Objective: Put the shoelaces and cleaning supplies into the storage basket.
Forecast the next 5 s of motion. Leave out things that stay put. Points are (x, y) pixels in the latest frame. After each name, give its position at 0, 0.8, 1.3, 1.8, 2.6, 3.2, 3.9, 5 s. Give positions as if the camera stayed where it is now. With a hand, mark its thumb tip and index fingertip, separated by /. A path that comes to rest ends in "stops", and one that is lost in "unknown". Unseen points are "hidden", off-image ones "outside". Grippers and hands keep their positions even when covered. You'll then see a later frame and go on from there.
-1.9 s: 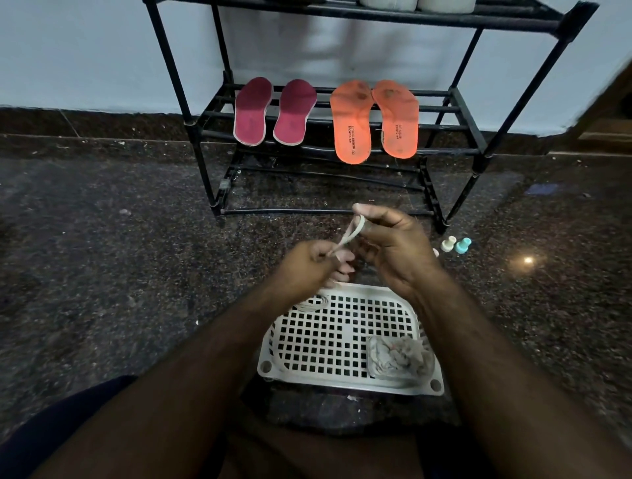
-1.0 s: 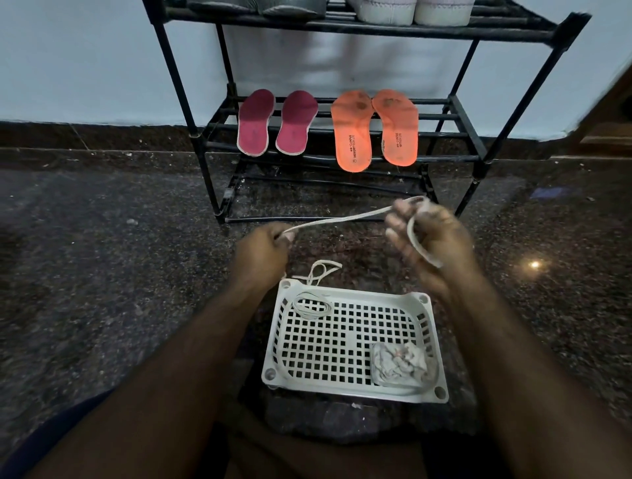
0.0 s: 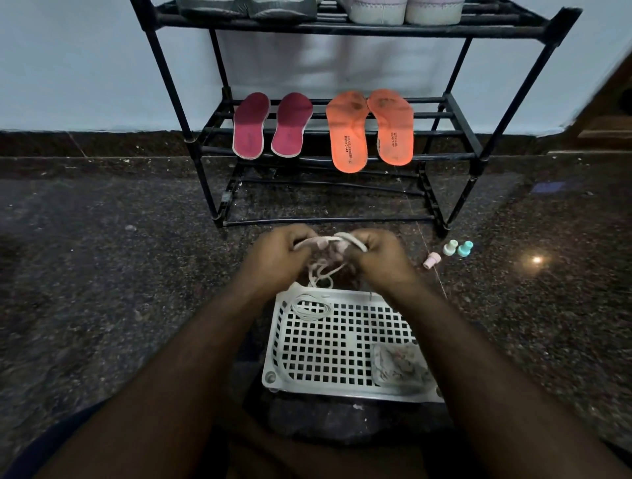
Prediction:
white shoelace: (331, 245) (331, 222) (346, 254) (345, 236) (349, 227) (338, 252) (340, 245) (374, 224)
left hand: (322, 238)/(323, 248) (267, 212)/(267, 219) (329, 249)/(332, 218) (322, 240)/(325, 206) (336, 251)/(343, 256) (335, 249)/(336, 254) (323, 237)/(329, 244) (347, 270)/(343, 278)
right hand: (338, 248)/(333, 247) (375, 219)/(374, 230) (348, 237)/(343, 243) (348, 239)/(336, 235) (347, 224)/(340, 213) (343, 254)/(334, 253) (337, 247)/(321, 241) (379, 206)/(370, 194)

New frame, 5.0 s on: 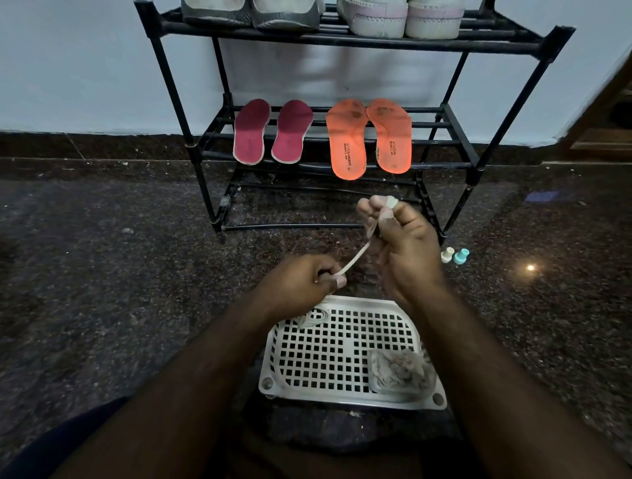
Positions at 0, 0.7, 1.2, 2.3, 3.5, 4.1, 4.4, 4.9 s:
white shoelace: (373, 231) (349, 244) (337, 259) (344, 255) (342, 261) (356, 248) (359, 249) (355, 259)
left hand: (346, 276)/(343, 285) (334, 256)/(339, 274) (326, 241)/(331, 247) (323, 235)/(327, 252) (330, 242)/(334, 260) (336, 274)/(361, 270) (337, 259)/(356, 263) (348, 257)/(356, 258)
right hand: (379, 214)/(370, 202) (354, 232)/(339, 227) (343, 258)/(330, 270) (341, 245)/(326, 260) (341, 243)/(330, 266) (372, 214)/(358, 233) (374, 212)/(367, 241) (358, 220)/(357, 252)

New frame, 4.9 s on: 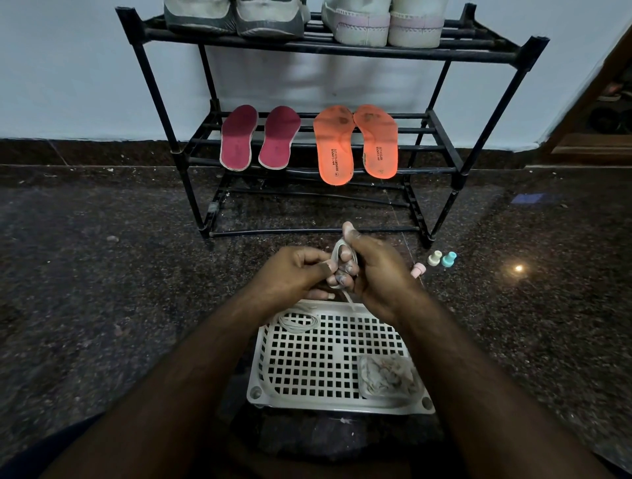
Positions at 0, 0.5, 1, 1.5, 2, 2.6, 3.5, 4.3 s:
white shoelace: (342, 265) (339, 266) (332, 258) (324, 247) (311, 249) (324, 255) (315, 282) (314, 286)
left hand: (335, 263)/(344, 263) (334, 258)/(336, 262) (318, 247)/(327, 247) (315, 239)/(318, 240) (303, 243)/(305, 249) (317, 249)/(319, 252) (316, 273)/(320, 263) (321, 277)/(315, 283)
right hand: (344, 225)/(343, 258) (340, 229)/(335, 262) (338, 228)/(322, 244) (335, 281)/(324, 263) (329, 289)/(318, 272) (344, 274)/(338, 236) (321, 278)/(319, 280) (324, 283)/(322, 267)

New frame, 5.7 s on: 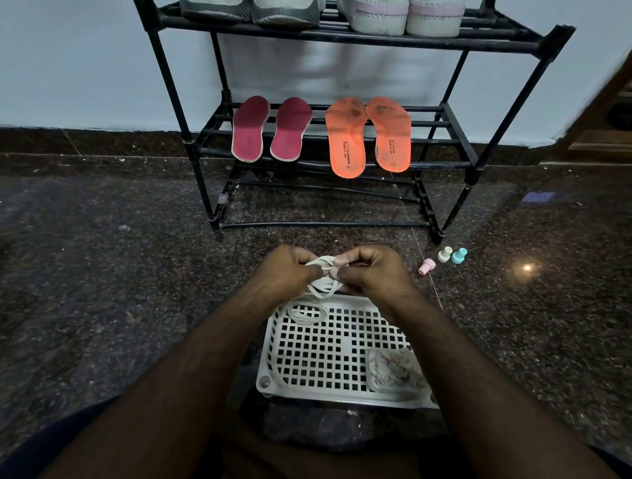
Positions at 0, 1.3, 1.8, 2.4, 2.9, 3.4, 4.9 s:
white shoelace: (324, 276) (319, 289) (314, 321) (301, 366) stops
left hand: (323, 268)/(325, 270) (320, 281)/(319, 283) (312, 317)/(309, 319) (298, 319)/(297, 317) (300, 355)/(303, 332) (293, 347)/(296, 330) (347, 285)/(350, 282)
right hand: (334, 275)/(336, 265) (330, 292)/(331, 277) (321, 325)/(327, 312) (318, 363)/(315, 356) (310, 361)/(313, 352) (315, 369)/(314, 352) (363, 280)/(359, 276)

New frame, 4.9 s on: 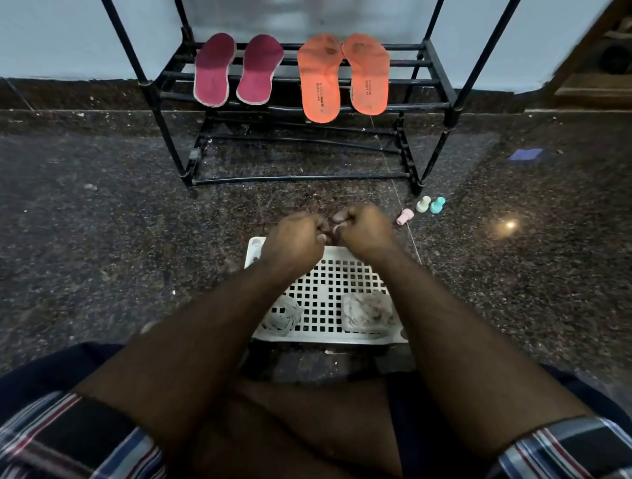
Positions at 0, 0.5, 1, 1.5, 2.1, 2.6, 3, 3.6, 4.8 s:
small pink bottle: (404, 216) (404, 216) (408, 215) (374, 209) (324, 262) (331, 258) (328, 260) stops
small cream bottle: (423, 204) (423, 204) (423, 204) (398, 220) (357, 247) (343, 256) stops
small teal bottle: (437, 205) (437, 205) (439, 214) hidden hidden hidden (378, 242) (361, 263) (355, 178)
white plastic basket: (325, 292) (325, 292) (325, 292) (325, 292) (325, 292) (325, 292) (325, 292) (325, 292) (329, 200)
left hand: (323, 233)/(327, 230) (384, 229)/(390, 223) (411, 215)/(397, 208) (374, 207)/(371, 204) (329, 266)/(328, 255) (333, 260)/(334, 250) (330, 262)/(333, 247) (289, 246)/(288, 232) (266, 203)/(265, 206)
right hand: (339, 228)/(335, 224) (430, 208)/(433, 196) (432, 215)/(434, 206) (424, 212)/(423, 211) (359, 250)/(364, 238) (349, 259)/(346, 249) (370, 248)/(366, 243) (373, 266)/(361, 250) (398, 192)/(403, 193)

